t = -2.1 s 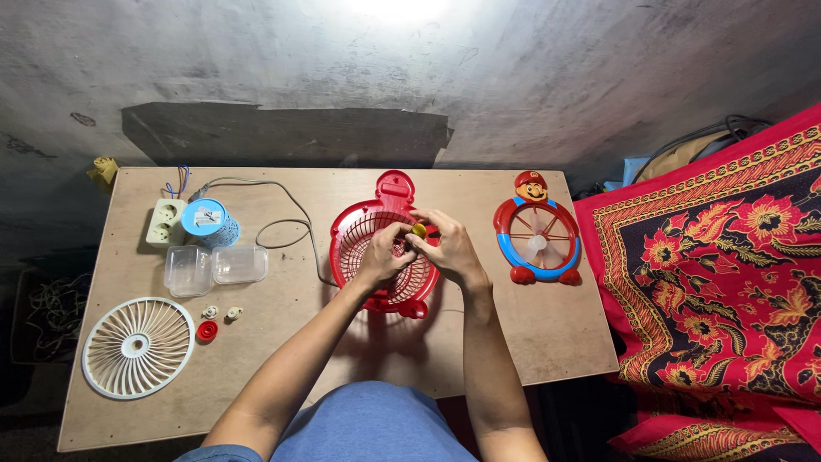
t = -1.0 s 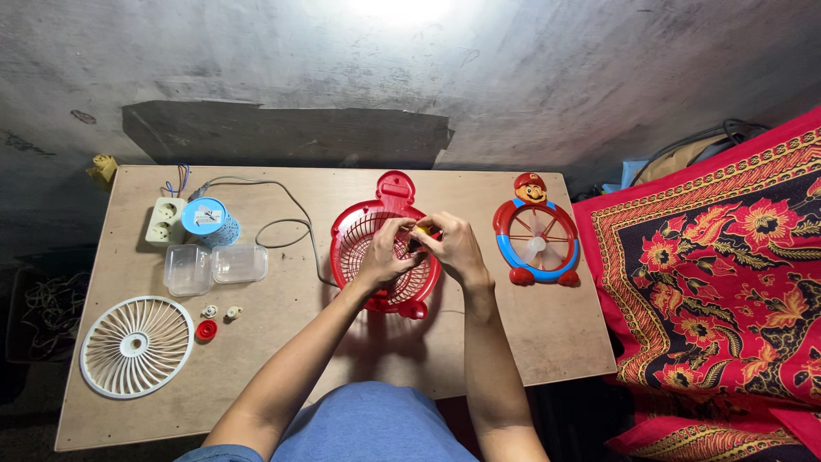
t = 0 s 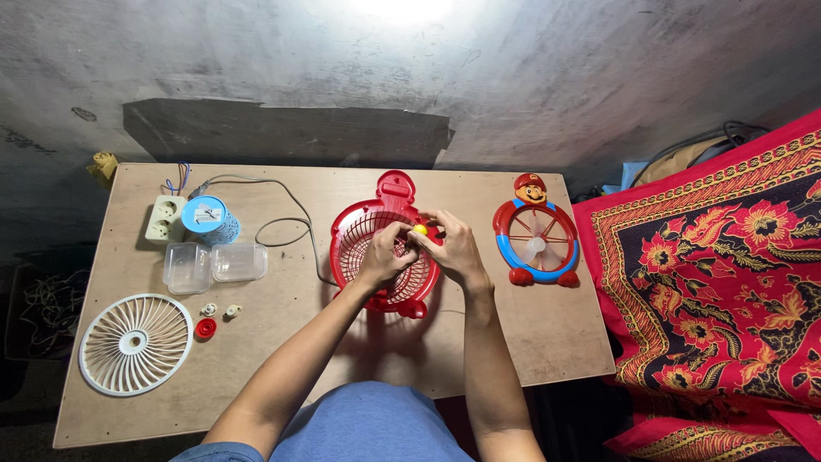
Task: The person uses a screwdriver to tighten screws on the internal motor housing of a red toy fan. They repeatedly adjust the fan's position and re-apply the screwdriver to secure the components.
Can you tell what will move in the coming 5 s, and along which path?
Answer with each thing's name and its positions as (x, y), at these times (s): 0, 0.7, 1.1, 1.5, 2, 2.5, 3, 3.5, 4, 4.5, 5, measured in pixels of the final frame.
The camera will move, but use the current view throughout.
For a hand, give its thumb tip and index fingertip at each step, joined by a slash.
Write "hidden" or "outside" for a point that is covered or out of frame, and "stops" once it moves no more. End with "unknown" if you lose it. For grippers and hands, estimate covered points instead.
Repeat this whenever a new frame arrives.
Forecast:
yellow and black screwdriver: (417, 232) (414, 232) (413, 229) (409, 229) (400, 243) (390, 252) (409, 258) stops
left hand: (416, 251)/(412, 230) (415, 250)/(410, 231) (400, 253)/(394, 223) (366, 278)/(363, 259) (372, 278)/(364, 255) (389, 281)/(375, 249) (409, 270)/(405, 260) (412, 278)/(410, 241) (407, 268)/(406, 251) (407, 275)/(398, 250) (402, 273)/(405, 256)
right hand: (412, 234)/(421, 215) (411, 236)/(418, 216) (415, 233)/(415, 214) (420, 229)/(419, 208) (406, 246)/(401, 225) (384, 257)/(396, 244) (393, 255)/(413, 244) (400, 264)/(407, 252) (401, 264)/(398, 244) (398, 256)/(407, 246) (406, 262)/(403, 247)

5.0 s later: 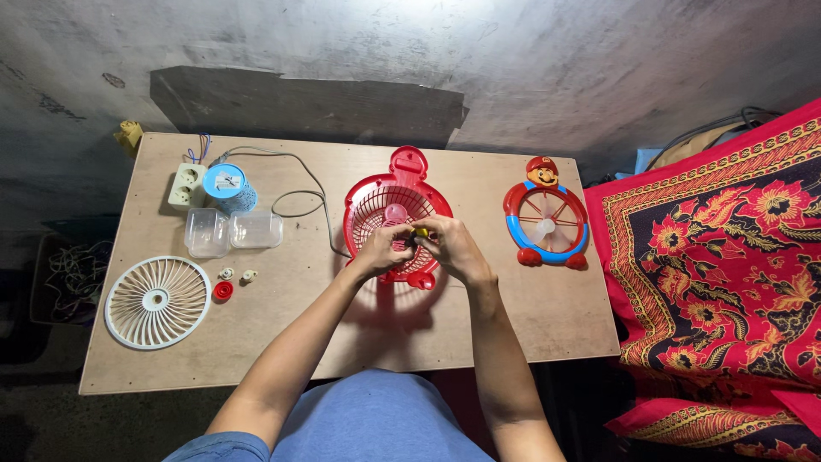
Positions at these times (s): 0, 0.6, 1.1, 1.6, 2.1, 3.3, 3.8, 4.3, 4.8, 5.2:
right hand: (416, 238)/(414, 224) (416, 239)/(411, 218) (410, 232)/(420, 222) (405, 232)/(427, 226) (412, 235)/(410, 220) (406, 234)/(417, 221) (407, 232)/(423, 228) (412, 237)/(407, 216) (401, 230)/(420, 223) (407, 237)/(408, 216)

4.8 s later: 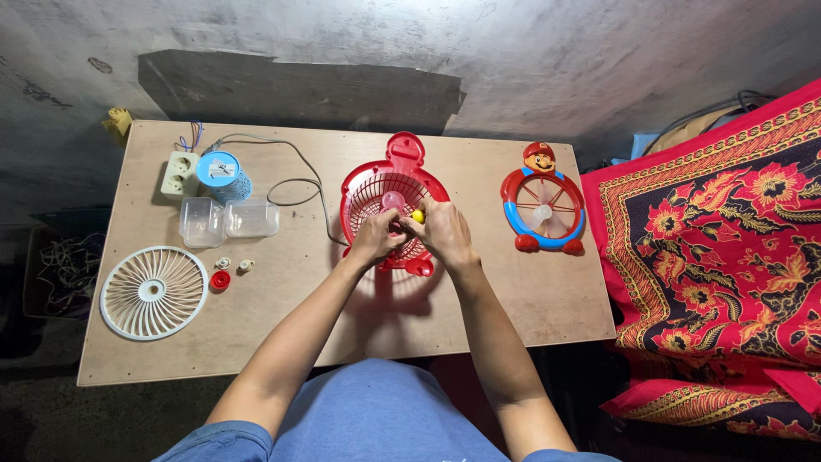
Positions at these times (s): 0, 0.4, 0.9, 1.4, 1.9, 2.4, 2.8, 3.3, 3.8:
yellow and black screwdriver: (414, 218) (411, 218) (407, 214) (399, 215) (393, 218) (383, 220) (393, 222) stops
left hand: (405, 232)/(399, 223) (405, 235)/(408, 220) (378, 242)/(387, 224) (387, 241)/(392, 232) (384, 241)/(390, 235) (394, 240)/(380, 213) (394, 238)/(392, 226) (403, 237)/(393, 218) (402, 237)/(402, 223)
right hand: (402, 219)/(420, 211) (408, 225)/(409, 204) (403, 213)/(410, 199) (396, 216)/(400, 199) (398, 229)/(387, 202) (371, 223)/(393, 210) (384, 231)/(382, 205) (383, 221)/(401, 216) (398, 227)/(389, 214)

